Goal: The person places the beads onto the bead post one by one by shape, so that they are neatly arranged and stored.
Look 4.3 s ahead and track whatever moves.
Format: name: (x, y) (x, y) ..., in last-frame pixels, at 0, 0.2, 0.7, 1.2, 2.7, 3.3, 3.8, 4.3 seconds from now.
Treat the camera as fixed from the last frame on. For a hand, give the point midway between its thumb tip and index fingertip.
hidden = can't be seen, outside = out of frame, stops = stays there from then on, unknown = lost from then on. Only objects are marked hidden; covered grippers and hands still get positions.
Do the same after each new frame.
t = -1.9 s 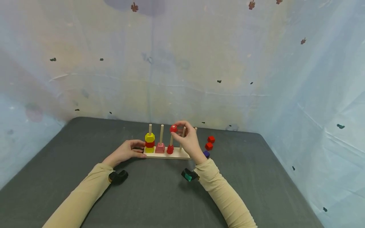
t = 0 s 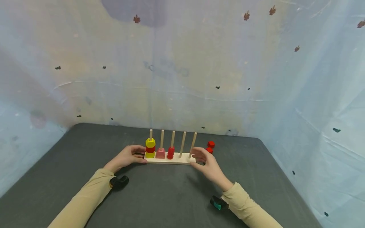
purple cube bead: (206, 159) (206, 159) (206, 159) (206, 159) (205, 162) (209, 152) (208, 132) (193, 129)
right hand: (189, 156) (200, 156) (209, 158) (206, 159) (202, 162) (206, 153) (205, 133) (190, 130)

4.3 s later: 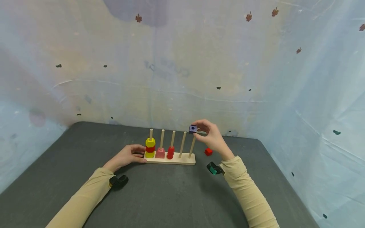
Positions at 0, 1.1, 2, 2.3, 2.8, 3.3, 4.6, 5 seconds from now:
purple cube bead: (193, 129) (183, 143) (180, 156) stops
red cube bead: (209, 151) (209, 151) (209, 151) (209, 151) (209, 151) (209, 151) (210, 149) (211, 139)
right hand: (190, 130) (182, 143) (179, 156) (184, 154) (198, 146) (207, 144) (207, 150) (208, 139)

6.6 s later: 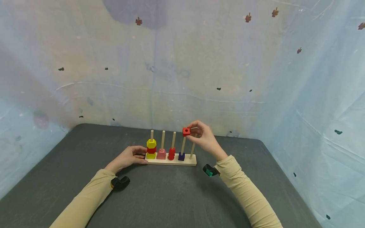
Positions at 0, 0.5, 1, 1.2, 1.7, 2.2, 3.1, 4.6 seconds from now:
red cube bead: (186, 131) (184, 141) (182, 151) stops
red cube bead: (212, 146) (212, 146) (212, 146) (212, 146) (212, 146) (212, 146) (212, 146) (210, 132)
right hand: (185, 133) (183, 142) (181, 152) (181, 153) (186, 152) (200, 142) (210, 144) (208, 133)

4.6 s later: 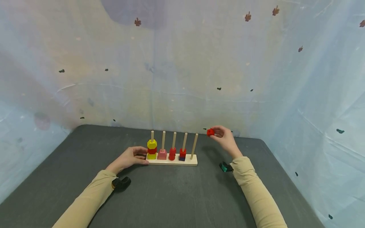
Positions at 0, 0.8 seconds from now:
red cube bead: (210, 132) (190, 129)
right hand: (208, 133) (188, 130)

